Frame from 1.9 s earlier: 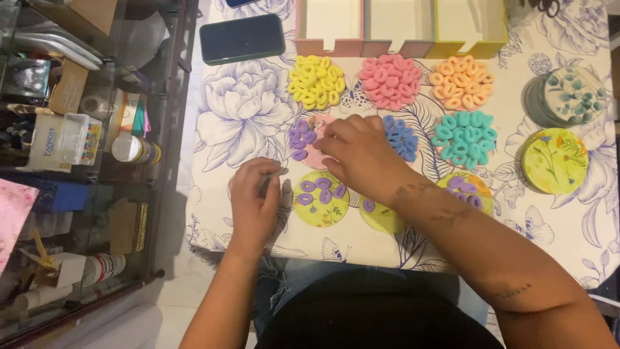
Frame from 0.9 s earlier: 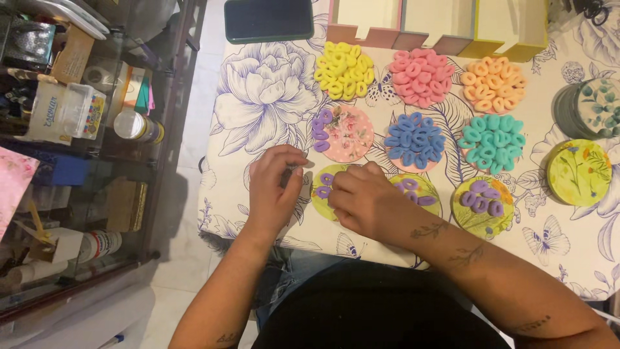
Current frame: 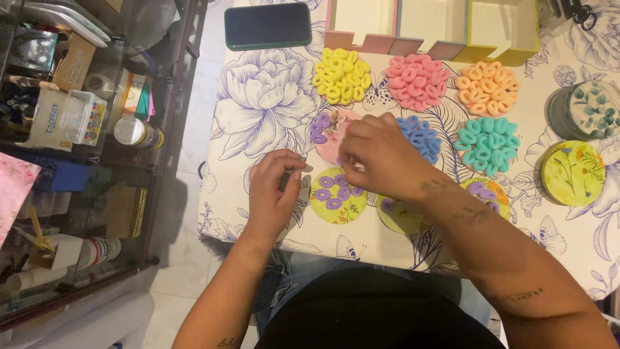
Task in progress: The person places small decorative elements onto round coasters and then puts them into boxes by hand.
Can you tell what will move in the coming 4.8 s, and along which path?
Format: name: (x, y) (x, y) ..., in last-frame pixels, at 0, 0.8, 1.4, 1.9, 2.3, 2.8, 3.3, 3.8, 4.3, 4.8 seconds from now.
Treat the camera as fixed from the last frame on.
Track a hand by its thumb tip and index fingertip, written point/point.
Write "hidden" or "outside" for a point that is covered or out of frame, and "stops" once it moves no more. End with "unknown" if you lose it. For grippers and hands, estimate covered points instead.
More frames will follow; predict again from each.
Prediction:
pair of purple hair ties: (321, 123) (321, 123) (321, 123) (321, 123) (321, 123) (321, 123) (323, 120) (328, 121) (333, 118) (355, 57)
purple hair tie: (356, 166) hidden hidden (400, 211) stops
purple hair tie: (319, 138) (319, 138) (318, 134) (428, 163) (495, 219) (496, 224) (489, 214) hidden hidden hidden
left hand: (300, 172)/(304, 168) (305, 173)/(306, 161) (301, 174)/(306, 168) (307, 174)/(311, 170) (307, 178)/(314, 175) (316, 160)/(320, 151) (316, 144)/(320, 128) (329, 130)/(332, 120) (334, 122)/(336, 115) (355, 66)/(358, 56)
right hand: (344, 166)/(350, 164) (400, 211)/(400, 209) (317, 149)/(320, 143) (427, 165)/(429, 158) (489, 228)/(494, 220) (486, 227)/(493, 225) (478, 225)/(483, 225) (470, 219)/(475, 220) (472, 211)/(476, 213) (492, 195)/(495, 194)

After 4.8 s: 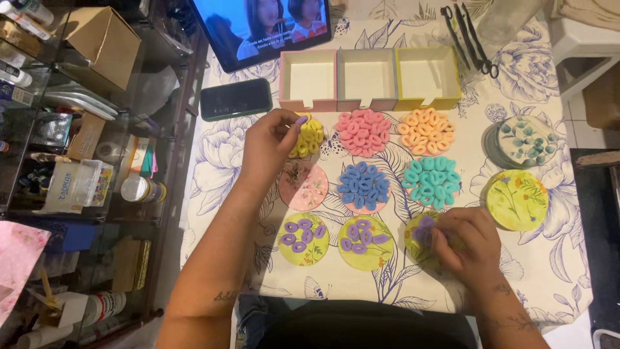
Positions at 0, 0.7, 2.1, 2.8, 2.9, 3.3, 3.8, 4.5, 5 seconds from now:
clear pouch with black zipper: hidden hidden (538, 48) (352, 209) (347, 218) (367, 274) (383, 286) (379, 304) (371, 296)
pair of purple hair ties: (301, 120) (329, 79) stops
left hand: (298, 130)/(298, 122) (296, 79)/(305, 70) (416, 166)/(421, 161) (371, 259)/(378, 255) (357, 272)/(361, 267) (357, 305)/(364, 301) (372, 303)/(377, 308) (370, 308)/(371, 304) (364, 291)/(365, 286)
right hand: (433, 227)/(436, 226) (438, 217)/(440, 216) (556, 124)/(557, 122) (388, 269)/(400, 271) (377, 282)/(381, 279) (374, 318)/(379, 311) (384, 319)/(380, 308) (380, 315)/(379, 299) (371, 294)/(374, 290)

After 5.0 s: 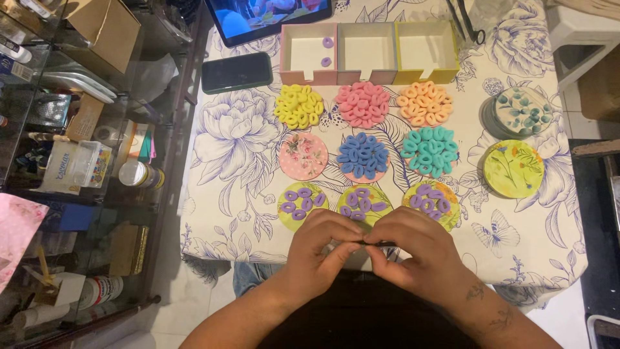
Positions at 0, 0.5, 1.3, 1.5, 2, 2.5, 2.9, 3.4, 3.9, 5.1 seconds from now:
clear pouch with black zipper: (366, 246) (359, 241) (322, 237) (316, 231) (307, 239) (320, 236) (320, 245) (328, 239) (335, 245) (309, 248)
left hand: (359, 241)/(360, 238) (331, 225)/(336, 224) (276, 210)/(286, 201) (294, 226)/(279, 182) (303, 221)/(290, 195) (333, 236)/(310, 185) (325, 229)/(320, 201) (335, 239)/(338, 205) (345, 250)/(347, 209) (311, 262)/(302, 210)
right hand: (366, 245)/(369, 238) (383, 237)/(385, 231) (367, 252)/(368, 246) (355, 254)/(350, 242) (330, 276)/(321, 261) (345, 263)/(330, 239) (337, 283)/(325, 251) (345, 251)/(342, 248) (344, 252)/(340, 233) (335, 252)/(323, 248)

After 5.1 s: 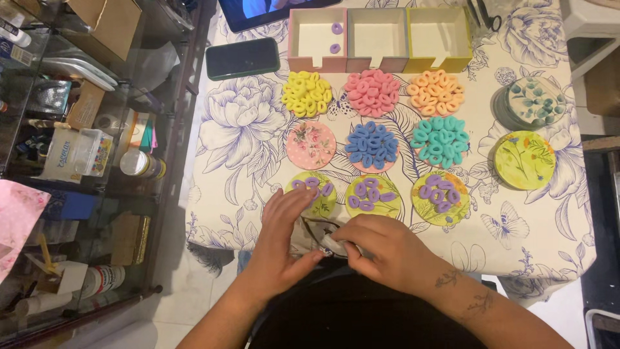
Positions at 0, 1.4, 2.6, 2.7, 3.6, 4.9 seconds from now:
clear pouch with black zipper: (320, 238) (307, 238) stops
left hand: (323, 251)/(314, 198) (262, 216)/(270, 212) (263, 215)/(270, 211) (263, 215)/(270, 211) (263, 217)/(269, 211) (255, 218)/(263, 213)
right hand: (346, 242)/(334, 237) (328, 194)/(336, 192) (312, 200)/(312, 193) (312, 200)/(314, 195) (300, 221)/(304, 216) (304, 215)/(304, 209)

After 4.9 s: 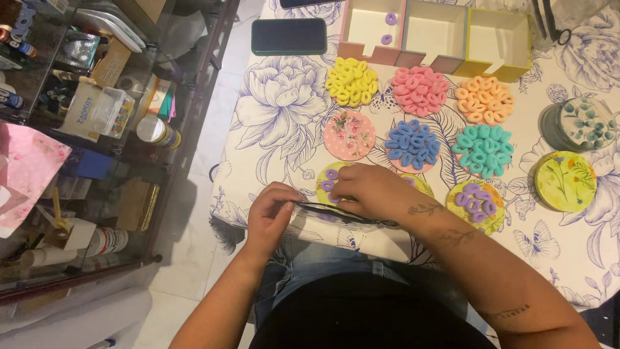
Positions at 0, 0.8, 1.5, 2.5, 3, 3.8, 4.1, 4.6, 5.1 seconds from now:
clear pouch with black zipper: (341, 226) (327, 217) (334, 223) (335, 226) (332, 222) (326, 228) (323, 228) (319, 225) (314, 218)
purple hair tie: hidden (342, 204) (350, 208) (372, 239) (364, 244) hidden hidden hidden hidden
left hand: (292, 201)/(300, 198) (301, 204)/(305, 198) (304, 216)/(310, 212) (289, 206)/(296, 202) (298, 213)/(307, 194) (303, 204)/(316, 202) (301, 204)/(316, 204) (276, 193)/(294, 195) (271, 185)/(288, 186)
right hand: (338, 205)/(339, 200) (349, 213)/(345, 205) (357, 219)/(359, 218) (384, 246)/(386, 253) (376, 250)/(378, 256) (344, 230)/(347, 229) (344, 238)/(343, 235) (355, 187)/(349, 176) (342, 190)/(346, 182)

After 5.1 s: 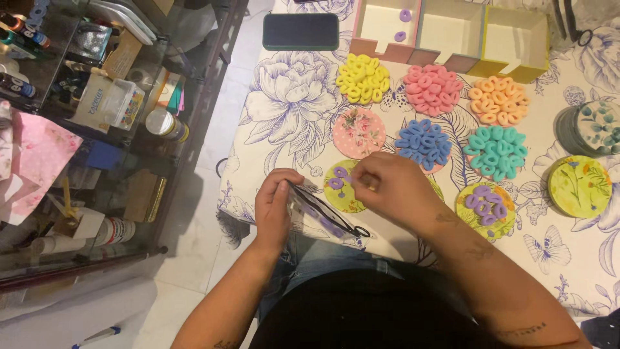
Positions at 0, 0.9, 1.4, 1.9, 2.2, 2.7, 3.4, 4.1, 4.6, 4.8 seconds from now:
clear pouch with black zipper: (323, 215) (326, 228) (327, 223) (327, 222) (324, 224) (323, 225) (323, 225) (327, 234) (326, 226) (322, 216)
purple hair tie: (353, 179) (323, 210) (326, 214) hidden hidden hidden hidden hidden hidden hidden
left hand: (281, 180)/(298, 182) (304, 185)/(300, 191) (310, 192)/(304, 189) (308, 194)/(315, 194) (303, 194)/(314, 192) (304, 195)/(319, 186) (307, 196)/(322, 184) (306, 194)/(322, 182) (308, 190)/(316, 192) (298, 180)/(308, 188)
right hand: (352, 188)/(356, 180) (331, 215)/(332, 209) (333, 215)/(333, 215) (327, 221)/(333, 216) (348, 187)/(343, 180) (340, 190)/(346, 191) (338, 179)/(333, 171) (322, 216)/(319, 214) (332, 249)/(324, 214) (343, 231)/(325, 208)

